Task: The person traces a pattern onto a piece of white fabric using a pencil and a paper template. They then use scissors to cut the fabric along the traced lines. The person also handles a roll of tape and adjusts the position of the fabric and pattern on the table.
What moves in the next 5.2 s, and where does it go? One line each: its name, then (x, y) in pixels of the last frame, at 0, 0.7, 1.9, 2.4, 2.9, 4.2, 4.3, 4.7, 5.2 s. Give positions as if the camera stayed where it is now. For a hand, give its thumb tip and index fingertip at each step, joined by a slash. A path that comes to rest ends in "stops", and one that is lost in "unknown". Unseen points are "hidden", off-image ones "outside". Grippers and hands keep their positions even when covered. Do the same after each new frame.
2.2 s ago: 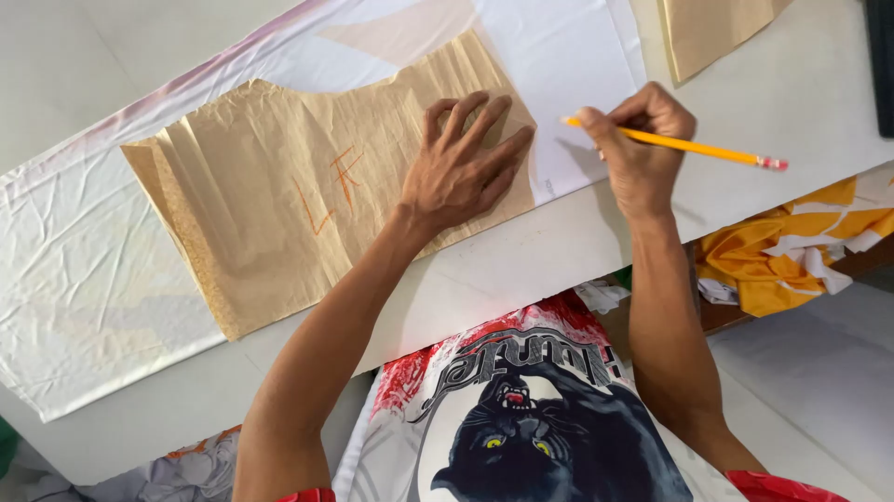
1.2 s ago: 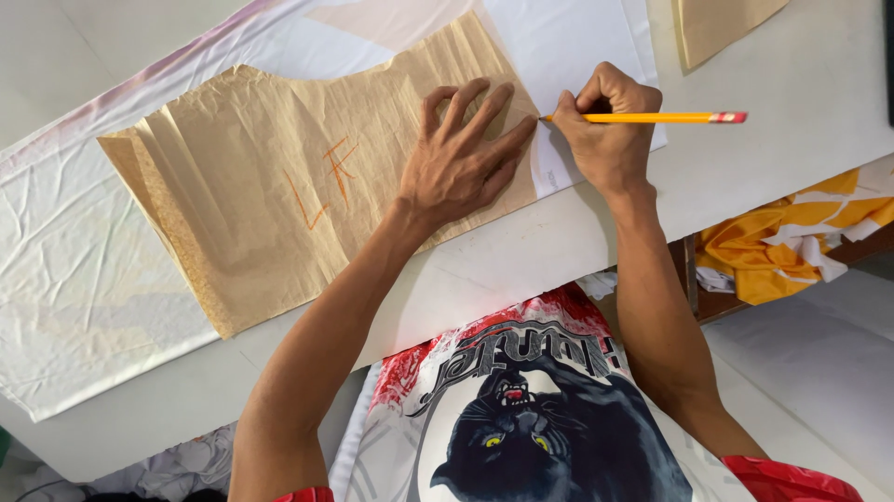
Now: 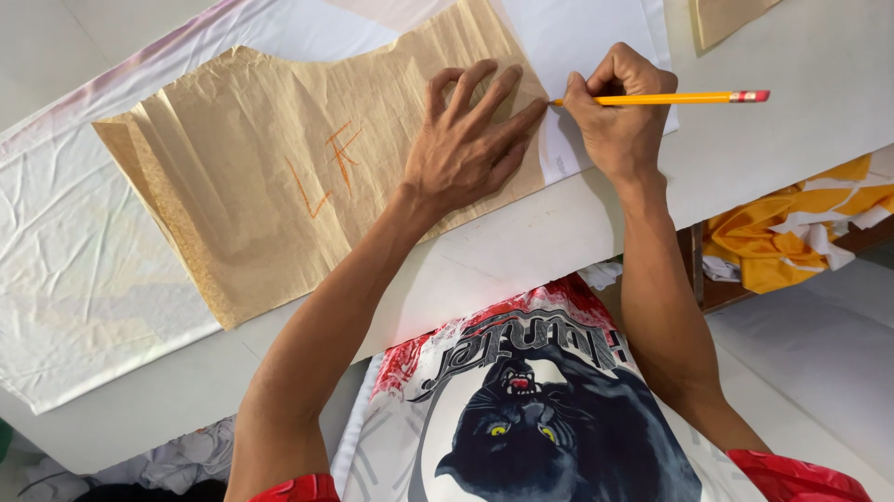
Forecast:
yellow pencil: (659, 99) (665, 96) (628, 260) (603, 260) (590, 263) (584, 264) (583, 265) (609, 266) (584, 266)
left hand: (525, 131)/(542, 99) (522, 132)/(540, 102) (540, 184)/(544, 106) stops
right hand: (577, 73)/(599, 101) (584, 71)/(607, 99) (579, 207)/(584, 208) (562, 212)/(568, 207) (558, 207)/(561, 209) (556, 206)/(556, 206) (556, 208)/(556, 208) (568, 208)/(572, 208) (555, 210)/(555, 210)

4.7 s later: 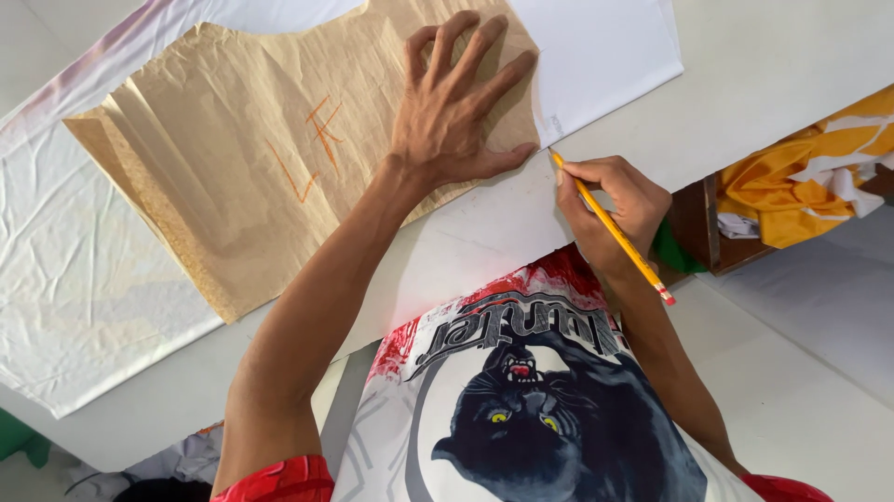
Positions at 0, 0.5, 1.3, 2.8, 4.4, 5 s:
yellow pencil: (612, 226) (585, 228) (628, 214) (682, 251) (779, 74) outside
brown paper pattern marked LF: (306, 146) (306, 146) (306, 146) (304, 151) (220, 161) (211, 174)
left hand: (536, 145)/(528, 60) (535, 146)/(527, 61) (536, 140)/(530, 62) (525, 115)/(521, 42) (164, 211)/(133, 228) (124, 217)/(120, 219)
right hand: (564, 167)/(568, 167) (551, 171)/(550, 171) (624, 163)/(614, 147) (699, 200)/(655, 164) (801, 109)/(805, 99) (848, 23)/outside

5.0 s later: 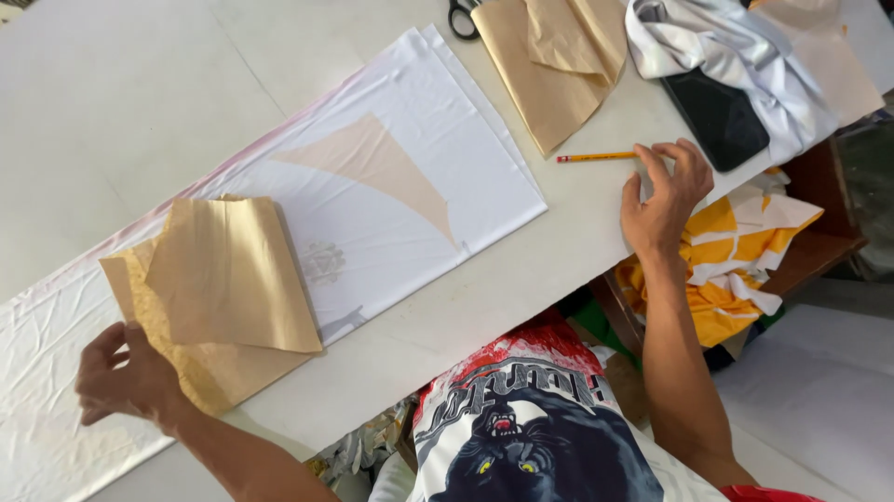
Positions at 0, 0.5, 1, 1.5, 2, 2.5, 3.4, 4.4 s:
yellow pencil: (609, 156) (613, 134) stops
brown paper pattern marked LF: (212, 300) (183, 307) (155, 314) (128, 321) stops
white curved card template: hidden hidden hidden hidden hidden hidden (680, 270) (408, 311)
yellow and white fabric bundle: (726, 261) (726, 261) (726, 261) (726, 261) (739, 240) (733, 210) (771, 209) (686, 264)
right hand: (638, 177)/(635, 149) (748, 130)/(753, 114) outside (690, 286)/(755, 297) (763, 245)/(772, 238) (794, 182)/(809, 176) (769, 235)/(800, 210) (423, 346)/(424, 333)

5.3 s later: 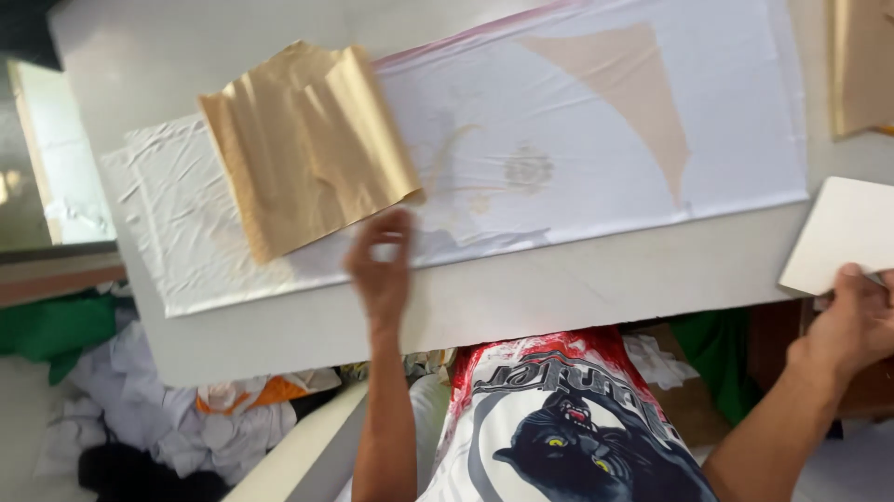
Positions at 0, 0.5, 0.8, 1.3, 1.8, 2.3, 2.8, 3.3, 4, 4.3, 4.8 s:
brown paper pattern marked LF: (307, 146) (315, 137) (310, 145) (419, 154) (407, 179) (415, 173) (460, 164) (484, 172) (496, 171) stops
white curved card template: (845, 237) (839, 237) (867, 223) (888, 214) stops
left hand: (408, 227)/(405, 217) (318, 163)/(307, 176) (329, 145)/(329, 160) (621, 147)/(616, 150) (275, 232)/(262, 235) (279, 216)/(273, 225) (316, 230)/(312, 244) (348, 252)/(345, 262) (367, 245)/(362, 257) stops
right hand: (846, 267)/(867, 278) (860, 267)/(860, 282) (860, 259)/outside (644, 151)/(638, 137) (614, 173)/(630, 179) (574, 182)/(587, 189) (644, 127)/(670, 118) (667, 132)/(688, 99) (672, 133)/(696, 113) (675, 135)/(698, 115) (677, 135)/(700, 124)

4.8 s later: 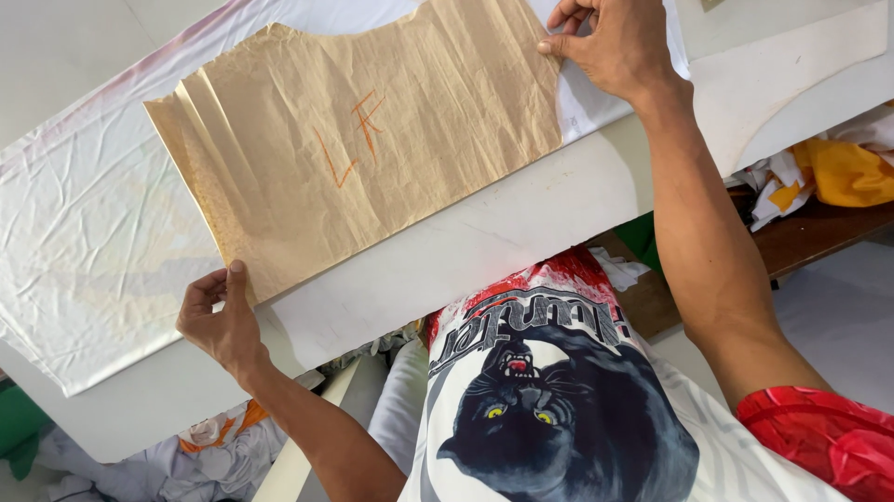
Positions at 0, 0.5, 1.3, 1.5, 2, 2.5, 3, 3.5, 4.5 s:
left hand: (236, 261)/(234, 276) (237, 262)/(234, 277) (240, 248)/(223, 253) (408, 170)/(390, 149) (495, 156)/(484, 122) (483, 143)/(481, 115) (187, 161)/(167, 175) (180, 183)/(179, 197) (186, 184)/(173, 192)
right hand: (535, 50)/(553, 31) (536, 51)/(555, 32) (753, 98)/(755, 97) (602, 122)/(615, 113) (526, 135)/(533, 129) (530, 136)/(536, 125) stops

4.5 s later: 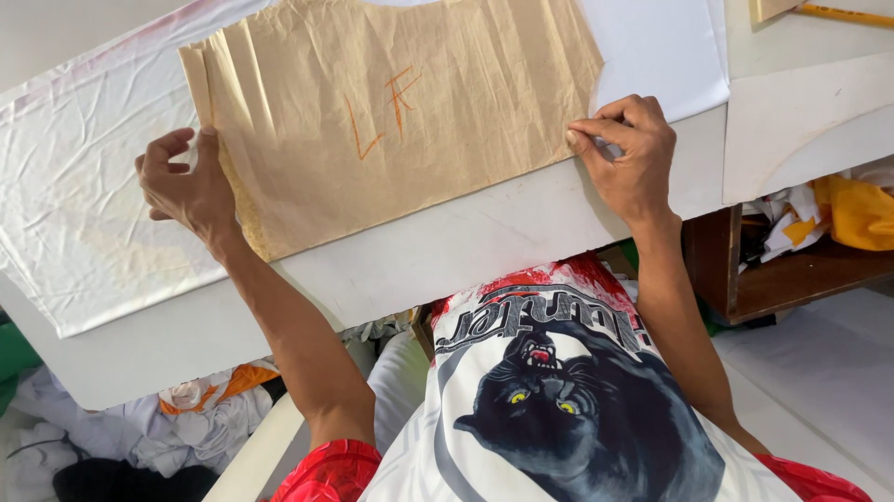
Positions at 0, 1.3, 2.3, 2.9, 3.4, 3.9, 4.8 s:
yellow pencil: hidden (874, 23) (874, 23) (874, 23) (847, 31) (860, 90) (887, 209)
left hand: (210, 135)/(196, 141) (472, 180)/(477, 176) (481, 186)/(484, 179) (487, 185)/(494, 181) (483, 187)/(486, 185) (484, 187)/(486, 183) (482, 195)/(483, 187)
right hand: (567, 129)/(575, 122) outside (867, 134)/(880, 124) outside (860, 36)/(856, 9) unknown

